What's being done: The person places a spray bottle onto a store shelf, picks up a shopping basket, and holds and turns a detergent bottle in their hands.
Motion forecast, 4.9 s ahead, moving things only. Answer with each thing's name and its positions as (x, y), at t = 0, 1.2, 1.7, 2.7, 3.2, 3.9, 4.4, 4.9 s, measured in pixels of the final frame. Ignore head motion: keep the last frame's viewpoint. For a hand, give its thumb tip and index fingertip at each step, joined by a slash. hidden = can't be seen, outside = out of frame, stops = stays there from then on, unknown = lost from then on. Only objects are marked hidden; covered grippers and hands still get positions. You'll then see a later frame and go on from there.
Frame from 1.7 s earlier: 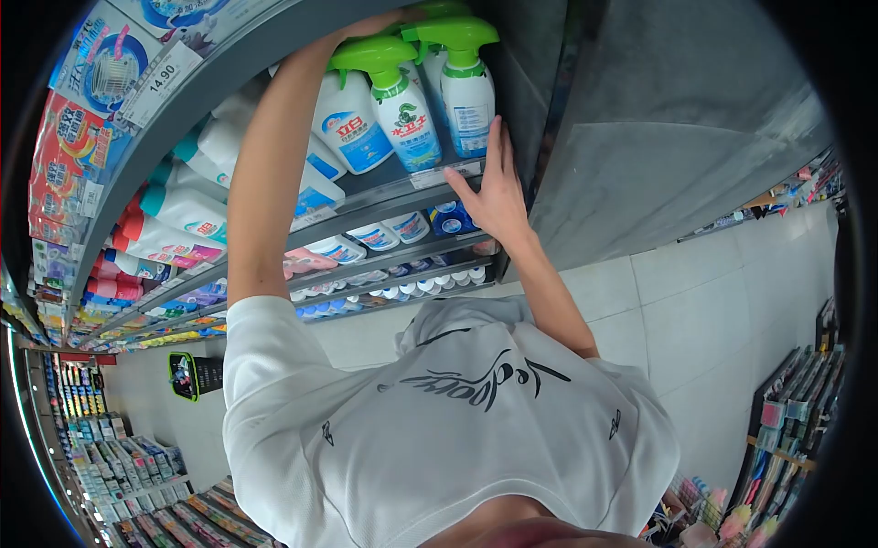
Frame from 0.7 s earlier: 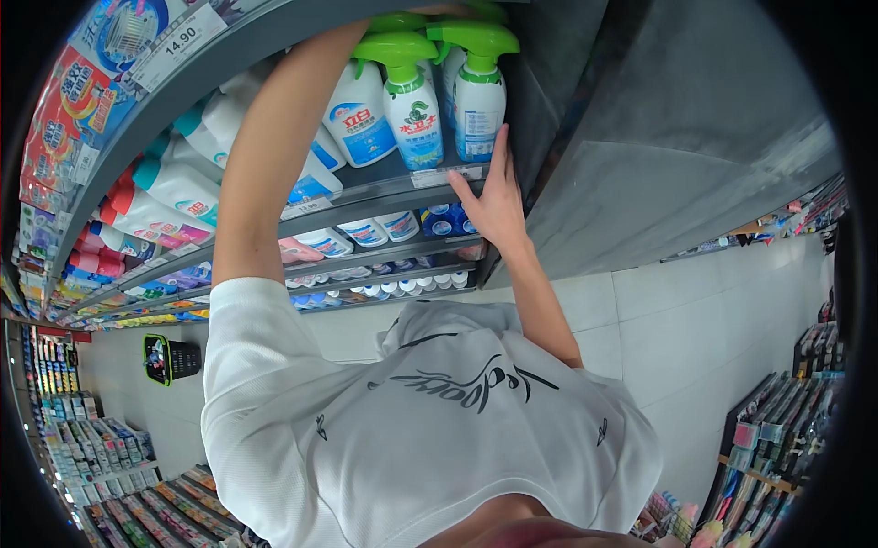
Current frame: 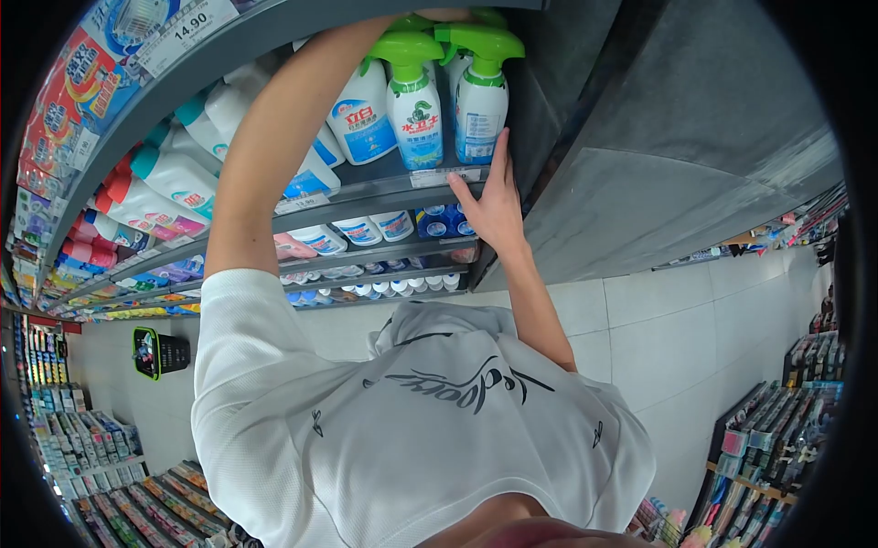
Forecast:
right hand: (455, 177)/(511, 132) (458, 180)/(511, 136) (465, 162)/(520, 125) (476, 143)/(514, 110) (475, 143)/(513, 111) (475, 143)/(513, 112) (475, 143)/(513, 112) (463, 149)/(514, 113)

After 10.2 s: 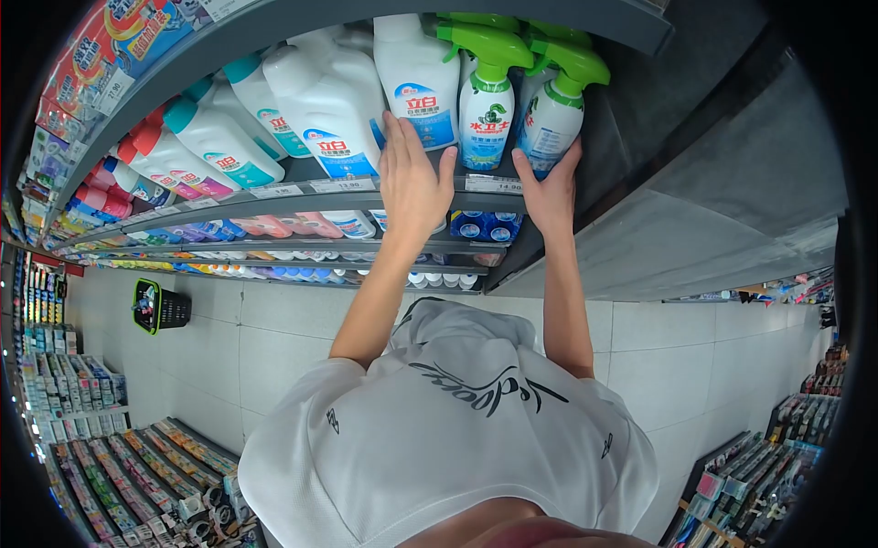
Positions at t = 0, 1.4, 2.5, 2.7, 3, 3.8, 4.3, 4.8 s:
white spray bottle with green trigger: hidden (553, 116) (541, 131) (541, 131) (541, 131) hidden hidden hidden
left hand: (451, 153)/(403, 120) (450, 152)/(403, 119) (349, 416)/(347, 416) (331, 463)/(336, 468) (339, 464)/(334, 466) (238, 411)/(243, 414) (223, 402)/(226, 406) (149, 359)/(154, 361)

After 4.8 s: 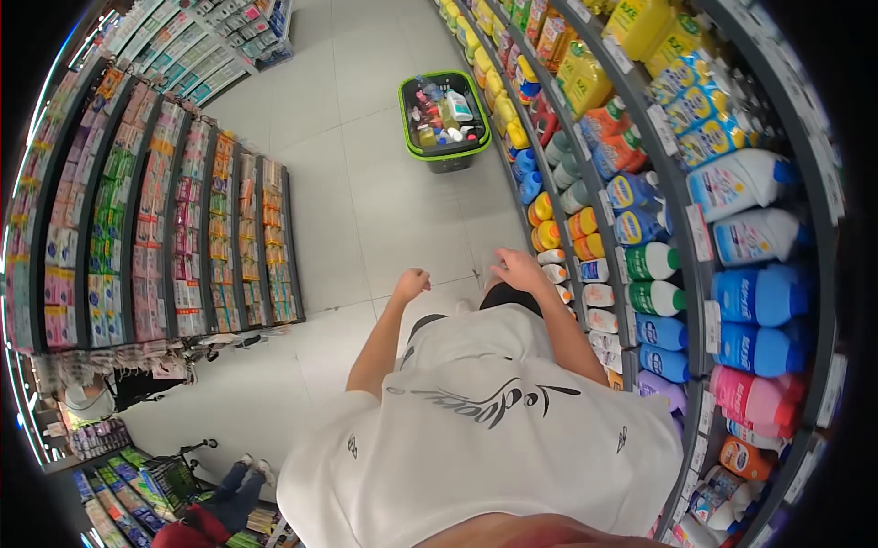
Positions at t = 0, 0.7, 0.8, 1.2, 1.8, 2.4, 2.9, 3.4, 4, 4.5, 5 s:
white detergent bottle with blue label: hidden (456, 137) (456, 137) (456, 137) (456, 137) (455, 134) (442, 89) (413, 40) (398, 20) (380, 14) outside
left hand: (425, 275)/(426, 284) (384, 142)/(384, 153) (384, 126)/(384, 137) (402, 108)/(398, 115) (398, 105)/(398, 111) (399, 127)/(398, 133) (406, 90)/(409, 84) (396, 49)/(404, 41) (387, 8)/(388, 8) outside outside
right hand: (495, 267)/(498, 253) (440, 113)/(443, 108) (440, 104)/(443, 100) (450, 111)/(456, 111) (439, 117)/(449, 121) (452, 137)/(462, 135) (440, 87)/(454, 88) (410, 9)/(421, 4) (392, 27)/(396, 25) (374, 19)/(375, 21) outside

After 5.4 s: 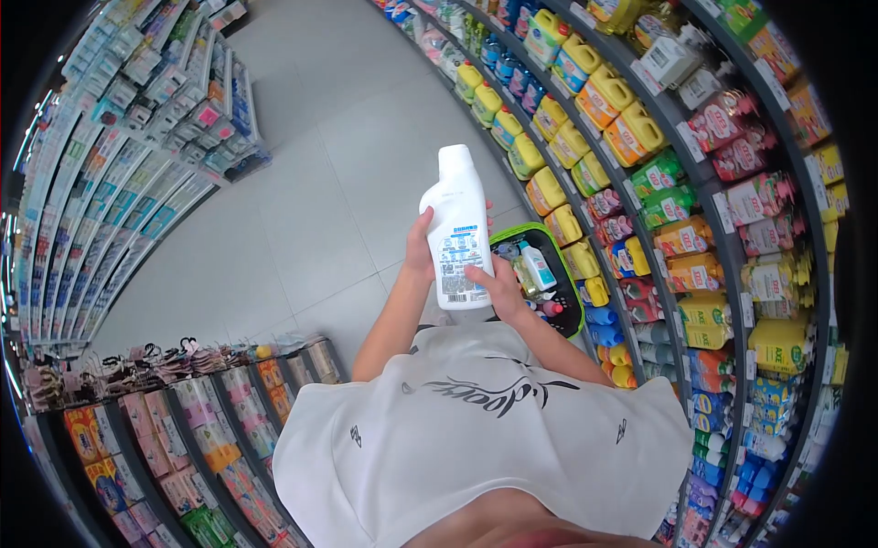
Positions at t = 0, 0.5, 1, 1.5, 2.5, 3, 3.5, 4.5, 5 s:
white detergent bottle with blue label: (457, 230) (419, 187) (443, 87) (456, 61) (377, 8) outside outside outside outside
left hand: (426, 206)/(477, 195) (392, 165)/(431, 153) (432, 62)/(461, 66) (445, 38)/(473, 50) outside outside outside outside outside
right hand: (468, 270)/(460, 259) (433, 215)/(425, 213) (454, 108)/(446, 109) (457, 74)/(452, 79) (387, 7)/(380, 19) outside outside outside outside

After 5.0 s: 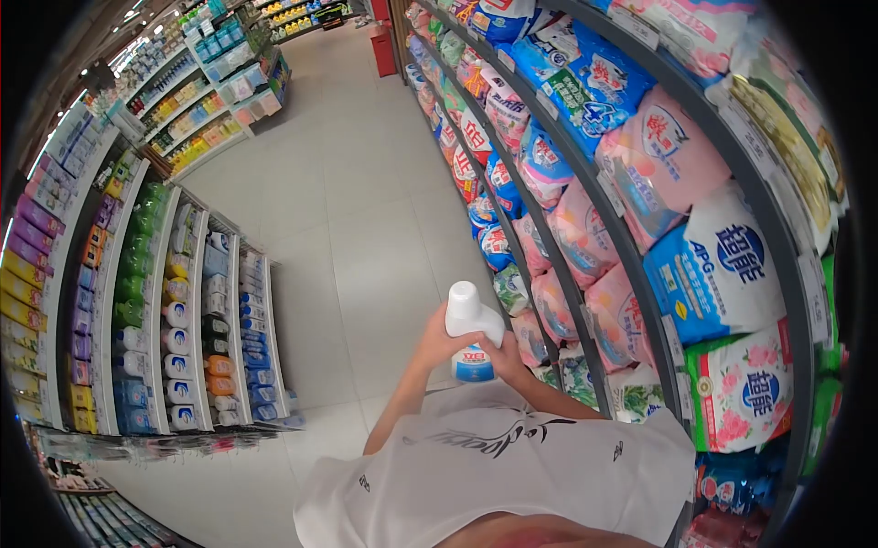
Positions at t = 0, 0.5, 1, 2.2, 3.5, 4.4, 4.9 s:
white detergent bottle with blue label: (472, 332) (467, 212) (492, 156) (427, 64) (381, 33) (376, 22) (370, 9)
left hand: (480, 336)/(467, 301) (474, 209)/(464, 185) (491, 152)/(486, 139) unknown
right hand: (477, 337)/(473, 331) (472, 214)/(468, 216) (497, 159)/(493, 162) (429, 57)/(430, 60) (381, 22)/(383, 25) (376, 13)/(377, 15) (371, 1)/(374, 3)

